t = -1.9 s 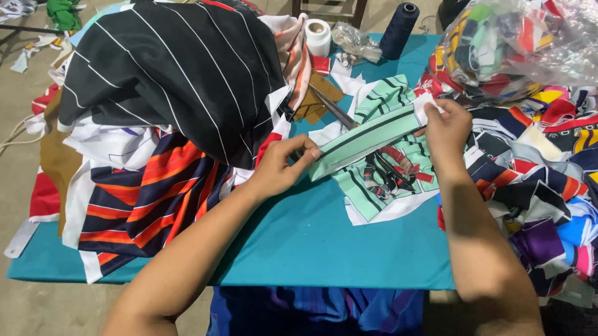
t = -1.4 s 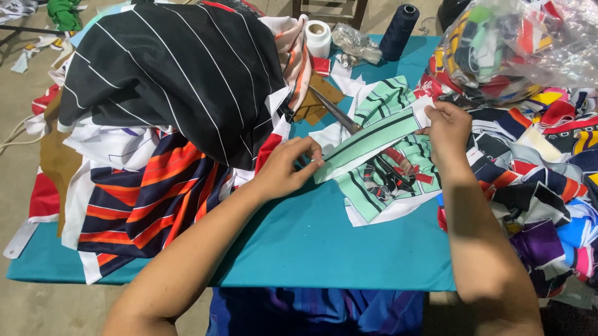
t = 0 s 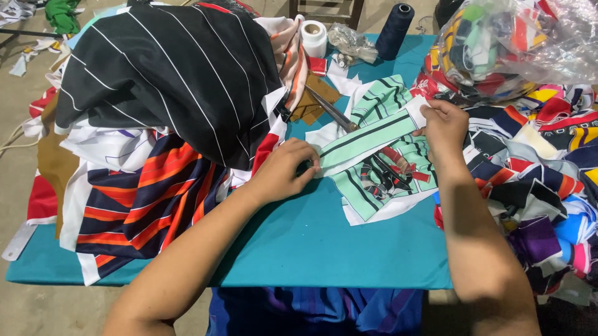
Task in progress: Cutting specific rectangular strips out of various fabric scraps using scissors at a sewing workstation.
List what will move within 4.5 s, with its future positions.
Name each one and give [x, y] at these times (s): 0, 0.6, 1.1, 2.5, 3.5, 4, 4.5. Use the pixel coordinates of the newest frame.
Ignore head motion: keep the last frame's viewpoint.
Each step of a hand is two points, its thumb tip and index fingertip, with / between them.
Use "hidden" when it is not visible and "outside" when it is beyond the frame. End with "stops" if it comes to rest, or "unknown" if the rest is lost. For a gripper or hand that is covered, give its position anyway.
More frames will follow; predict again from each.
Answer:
narrow mint green fabric strip with black stripe: [369, 140] [368, 142] [368, 139] [337, 159] [343, 155] [341, 157] [336, 158]
left hand: [318, 170]/[318, 167] [311, 171]/[309, 164] [315, 165]/[316, 157] [308, 145]/[308, 147] [317, 170]/[317, 150] [319, 179]/[316, 159] [318, 182]/[317, 164]
right hand: [425, 105]/[425, 102] [428, 104]/[426, 101] [431, 104]/[429, 99] [364, 132]/[362, 126] [369, 132]/[374, 134] [370, 134]/[370, 131] [363, 146]/[362, 143]

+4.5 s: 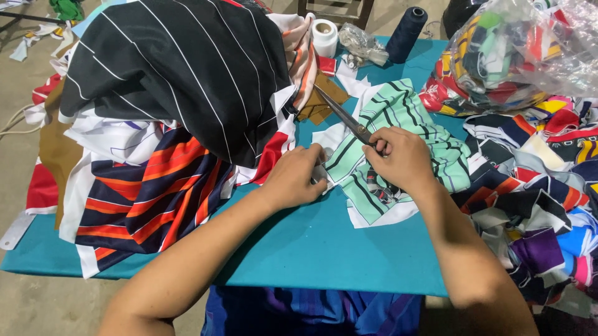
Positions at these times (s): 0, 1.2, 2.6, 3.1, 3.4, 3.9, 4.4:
narrow mint green fabric strip with black stripe: [344, 160] [336, 169] [334, 148] [350, 151] [351, 152] [350, 163] [342, 172]
left hand: [325, 182]/[324, 165] [321, 179]/[337, 167] [302, 145]/[306, 137] [319, 166]/[324, 148] [319, 167]/[324, 147] [325, 183]/[329, 170] [331, 197]/[331, 196]
right hand: [371, 149]/[371, 145] [350, 165]/[332, 146] [359, 148]/[353, 147] [375, 135]/[379, 134] [378, 135]/[380, 131] [379, 140]/[376, 137] [357, 146]/[351, 143]

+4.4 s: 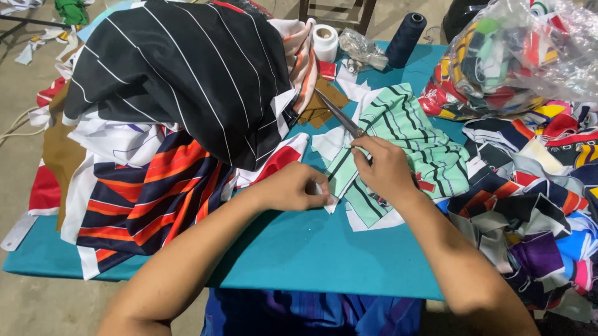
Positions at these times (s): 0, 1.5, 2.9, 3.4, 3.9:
narrow mint green fabric strip with black stripe: [341, 174] [325, 191] [332, 160] [335, 163] [336, 165]
left hand: [331, 198]/[330, 197] [323, 174]/[324, 154] [320, 161]/[324, 156] [323, 164]/[319, 156] [326, 169]/[330, 158]
right hand: [356, 148]/[350, 145] [332, 182]/[333, 173] [342, 162]/[339, 157] [344, 167]/[342, 159] [343, 169]/[341, 165]

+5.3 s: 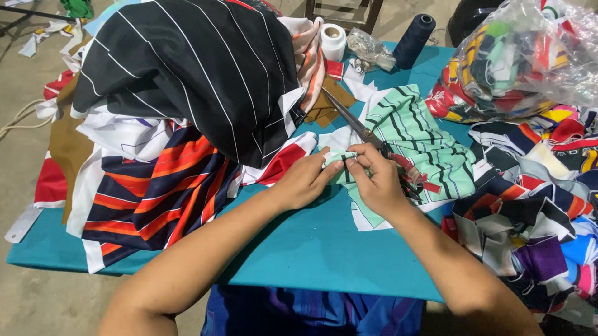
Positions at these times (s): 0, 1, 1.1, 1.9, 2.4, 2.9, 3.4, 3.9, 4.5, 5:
narrow mint green fabric strip with black stripe: [341, 167] [341, 170] [338, 170] [336, 168] [340, 168] [334, 161] [335, 162] [334, 167] [354, 161] hidden
left hand: [339, 163]/[334, 162] [336, 164]/[331, 157] [334, 164]/[332, 156] [330, 162]/[336, 151] [330, 161]/[339, 159] [330, 168]/[334, 149] [332, 166]/[337, 153] [331, 161]/[332, 153] [338, 174]/[341, 158] [339, 177]/[342, 176]
right hand: [353, 161]/[346, 157] [352, 162]/[340, 158] [353, 161]/[342, 157] [346, 165]/[338, 154] [350, 163]/[337, 160] [342, 165]/[338, 155] [343, 167]/[337, 156] [343, 168]/[333, 163] [351, 163]/[358, 152] outside

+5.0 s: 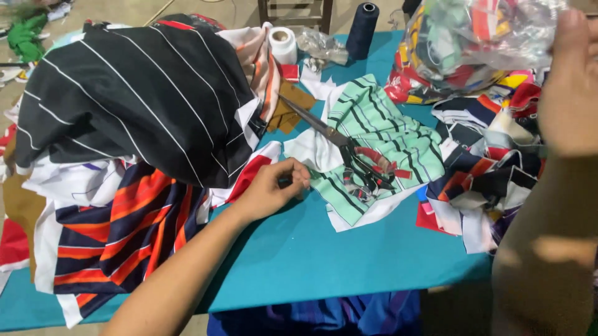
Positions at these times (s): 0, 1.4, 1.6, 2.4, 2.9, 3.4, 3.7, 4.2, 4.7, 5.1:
large metal tailor scissors: [338, 139] [336, 135] [348, 122] [368, 98] [378, 105] [380, 111] [387, 106] [395, 96] [381, 99] [349, 123]
large mint green striped fabric with white border: [374, 147] [374, 147] [374, 147] [338, 155] [344, 155] [350, 157] [349, 158] [344, 140] [342, 146] [337, 154]
left hand: [307, 182]/[310, 181] [308, 185]/[313, 168] [310, 185]/[309, 162] [269, 151]/[272, 150] [319, 218]/[316, 231] [307, 181]/[300, 142] [311, 164]/[311, 155] [312, 105]/[306, 94] [336, 182]/[330, 147] [320, 176]/[307, 149]
right hand: [575, 20]/[556, 52] [340, 146]/[349, 139] [349, 137]/[357, 124] [375, 109]/[377, 89] [384, 118]/[389, 99] [388, 121]/[388, 104] [393, 114]/[392, 102] [401, 111]/[400, 91] [385, 114]/[383, 95] [355, 133]/[351, 120]

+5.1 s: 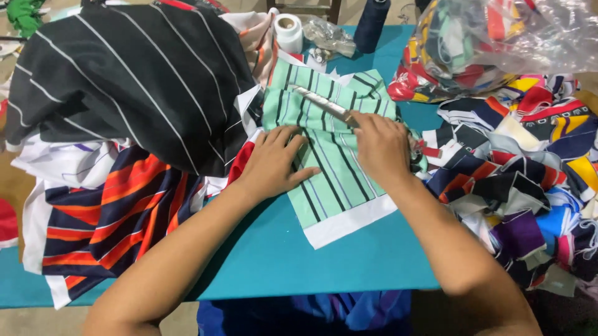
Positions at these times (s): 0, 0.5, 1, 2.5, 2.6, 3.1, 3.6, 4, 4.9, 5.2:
large metal tailor scissors: [351, 118] [353, 111] [292, 144] [366, 83] [373, 82] [356, 92] [381, 85] [373, 85] [385, 76] [373, 80]
large mint green striped fabric with white border: [336, 149] [334, 147] [333, 133] [334, 146] [339, 135] [337, 125] [340, 128] [341, 128] [340, 121] [334, 125]
left hand: [318, 171]/[306, 142] [320, 161]/[315, 143] [286, 123]/[300, 144] [329, 179]/[323, 154] [323, 169]/[319, 149] [312, 165]/[319, 142] [318, 158]/[316, 145] [323, 135]/[314, 133] [315, 129]/[295, 121] [299, 123]/[288, 123]
right hand: [356, 128]/[353, 115] [357, 126]/[356, 109] [325, 154]/[320, 136] [366, 133]/[383, 101] [373, 134]/[388, 105] [348, 139]/[368, 112] [377, 133]/[395, 107] [370, 134]/[385, 108] [378, 126]/[402, 97] [358, 126]/[383, 99]

